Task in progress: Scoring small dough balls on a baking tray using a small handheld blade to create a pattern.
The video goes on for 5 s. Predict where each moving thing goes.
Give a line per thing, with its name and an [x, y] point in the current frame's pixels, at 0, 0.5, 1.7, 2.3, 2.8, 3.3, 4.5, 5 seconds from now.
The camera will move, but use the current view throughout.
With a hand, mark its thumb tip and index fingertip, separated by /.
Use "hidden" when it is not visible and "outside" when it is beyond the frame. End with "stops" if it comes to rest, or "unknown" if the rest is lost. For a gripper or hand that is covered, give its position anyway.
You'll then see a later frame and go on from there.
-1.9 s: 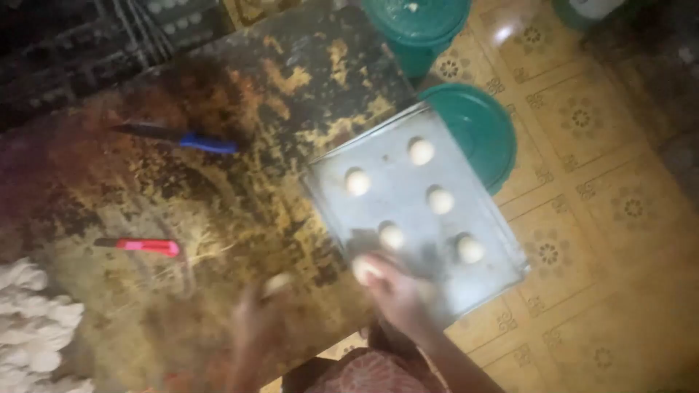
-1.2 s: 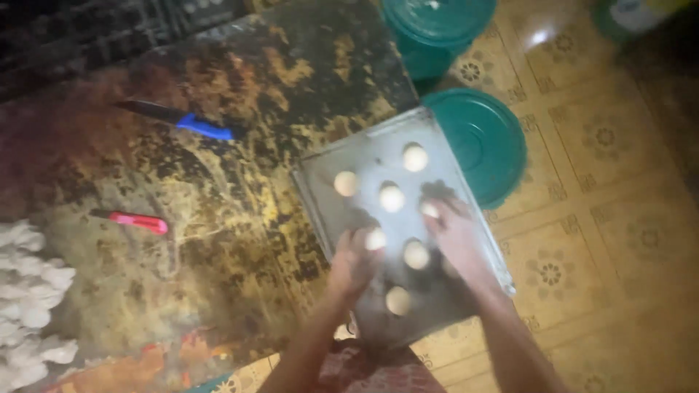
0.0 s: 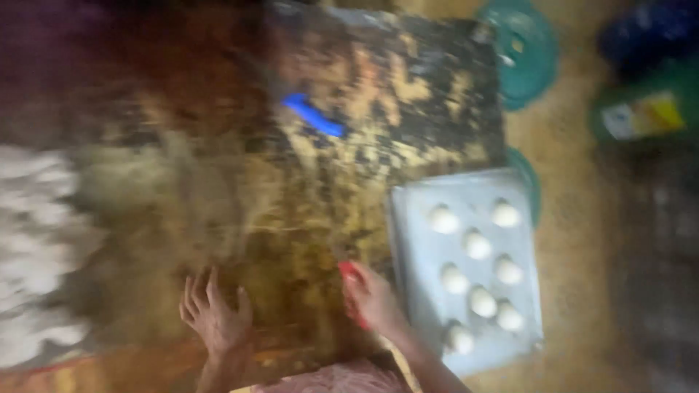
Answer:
red utility knife: [351, 284] [464, 252] [457, 234] [502, 294] [514, 295] [527, 281] [521, 255] [484, 321]
left hand: [245, 291]/[223, 268] [448, 244]/[453, 225] [451, 242]/[445, 223] [483, 264]/[479, 253] [486, 267]/[480, 252] [499, 267]/[501, 241] [509, 233]/[502, 219] [457, 304]/[454, 282]
right hand: [347, 273]/[342, 274] [468, 263]/[466, 239] [465, 255]/[463, 233] [507, 309]/[503, 285] [515, 308]/[514, 286] [534, 294]/[534, 273] [530, 259]/[527, 238] [498, 332]/[495, 306]

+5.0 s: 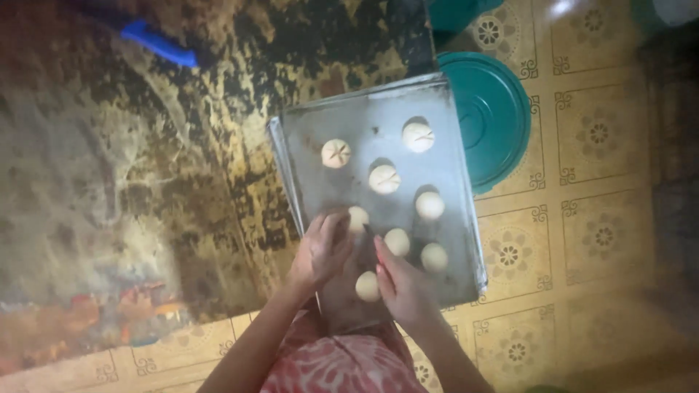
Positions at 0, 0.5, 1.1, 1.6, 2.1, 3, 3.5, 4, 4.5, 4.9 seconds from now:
red utility knife: [378, 254] [380, 267] [360, 226] [404, 255] [405, 243] [448, 236] [451, 222] [445, 209] [432, 285] [376, 294]
left hand: [351, 238]/[347, 214] [357, 239]/[343, 219] [354, 236]/[342, 215] [391, 260]/[391, 238] [394, 257]/[391, 235] [419, 233]/[418, 205] [435, 221]/[427, 198] [437, 224]/[426, 204] [382, 276]/[376, 252] [372, 305]/[365, 287]
right hand: [380, 265]/[378, 236] [378, 275]/[370, 252] [361, 245]/[356, 217] [404, 275]/[405, 249] [401, 269]/[399, 248] [444, 250]/[444, 227] [456, 238]/[450, 214] [448, 230]/[444, 205] [429, 305]/[428, 280] [382, 318]/[378, 291]

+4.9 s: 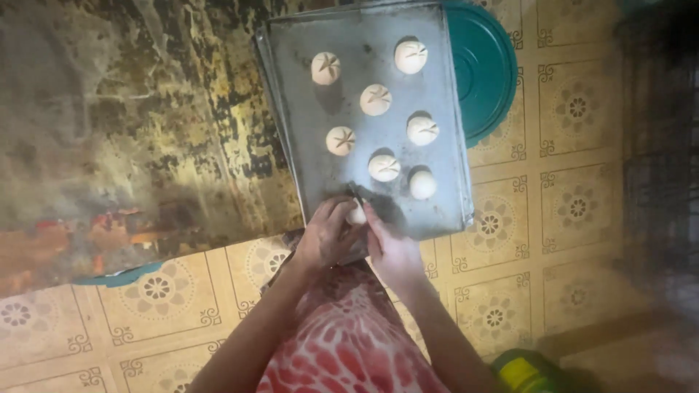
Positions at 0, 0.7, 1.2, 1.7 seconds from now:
red utility knife: [366, 213] [389, 260] [415, 261] [449, 213]
left hand: [361, 226]/[355, 205] [363, 227]/[349, 212] [360, 229]/[353, 205] [424, 200]/[421, 184]
right hand: [371, 237]/[368, 209] [387, 275]/[378, 253] [410, 276]/[405, 255] [448, 226]/[438, 202]

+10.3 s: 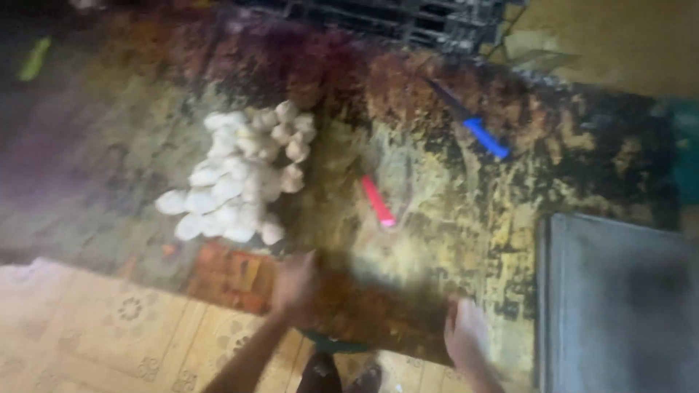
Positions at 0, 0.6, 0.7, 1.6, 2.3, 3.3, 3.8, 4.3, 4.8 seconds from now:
small dough ball: hidden hidden hidden hidden hidden [338, 215] [352, 206] [443, 228] [611, 253]
small dough ball: hidden hidden hidden hidden hidden hidden hidden [573, 263] [670, 262]
left hand: [326, 259]/[318, 247] [329, 237]/[322, 225] [333, 234]/[319, 216] [329, 240]/[326, 218] [346, 203]/[335, 192] [343, 219]/[340, 204] [353, 210]/[356, 200] [443, 238]/[428, 224] [577, 259]/[567, 225]
right hand: [454, 296]/[453, 293] [457, 273]/[456, 266] [452, 261]/[454, 254] [469, 260]/[469, 267] [466, 230]/[468, 242] [465, 223]/[465, 228] [457, 207]/[457, 208] [582, 266]/[572, 261] [646, 244]/[660, 243]

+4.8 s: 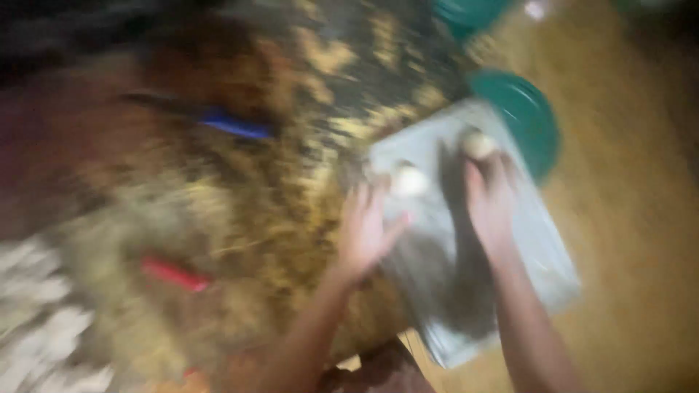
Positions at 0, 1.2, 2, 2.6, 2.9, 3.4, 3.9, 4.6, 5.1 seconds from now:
left hand: [404, 216]/[383, 183] outside [186, 315]/[172, 305] [191, 323]/[186, 307] [195, 326]/[179, 313] [206, 313]/[184, 300] [189, 285]/[170, 277] [200, 292]/[188, 282] [194, 265]/[180, 258]
right hand: [460, 166]/[480, 151] [255, 355]/[246, 350] [302, 296]/[307, 282] [319, 274]/[322, 249] [332, 275]/[331, 272] [337, 269]/[336, 264] [319, 243]/[316, 238] [320, 243]/[328, 242] [294, 204]/[304, 210]

